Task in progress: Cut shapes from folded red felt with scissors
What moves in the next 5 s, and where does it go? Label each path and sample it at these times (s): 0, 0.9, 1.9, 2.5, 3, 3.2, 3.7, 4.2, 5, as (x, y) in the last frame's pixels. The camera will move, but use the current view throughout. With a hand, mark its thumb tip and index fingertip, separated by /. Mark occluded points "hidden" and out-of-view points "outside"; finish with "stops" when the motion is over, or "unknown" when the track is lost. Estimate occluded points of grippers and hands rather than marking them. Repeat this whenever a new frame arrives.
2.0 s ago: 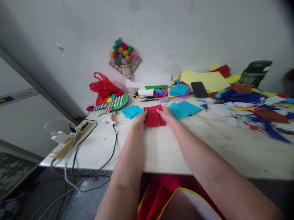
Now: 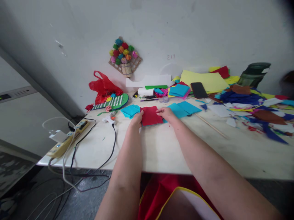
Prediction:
long turquoise felt strip: (181, 110) (179, 111) (174, 112) (174, 112) (174, 112) (174, 112) (174, 112) (174, 112) hidden
right hand: (157, 114)/(155, 112) (155, 113)/(155, 110) (141, 122)/(145, 111) (149, 117)/(150, 112) (148, 119)/(150, 113) unknown

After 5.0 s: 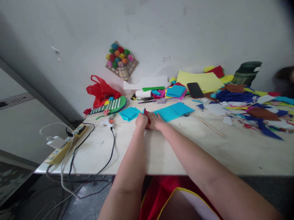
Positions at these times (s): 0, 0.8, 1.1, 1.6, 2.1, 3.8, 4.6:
long turquoise felt strip: hidden (171, 112) (171, 113) (171, 112) (171, 112) (164, 113) (165, 112)

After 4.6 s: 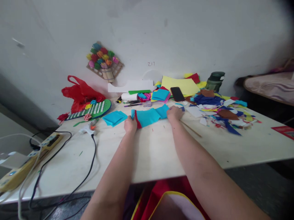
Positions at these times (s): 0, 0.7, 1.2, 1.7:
right hand: (171, 110)/(170, 109) (164, 113)/(166, 110) (163, 114)/(165, 112) (166, 113)/(167, 111)

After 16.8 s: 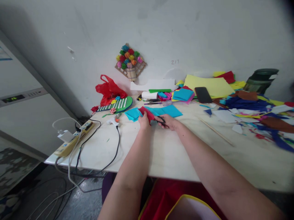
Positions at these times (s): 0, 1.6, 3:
right hand: (154, 118)/(156, 122) (150, 121)/(158, 115) (154, 116)/(157, 120)

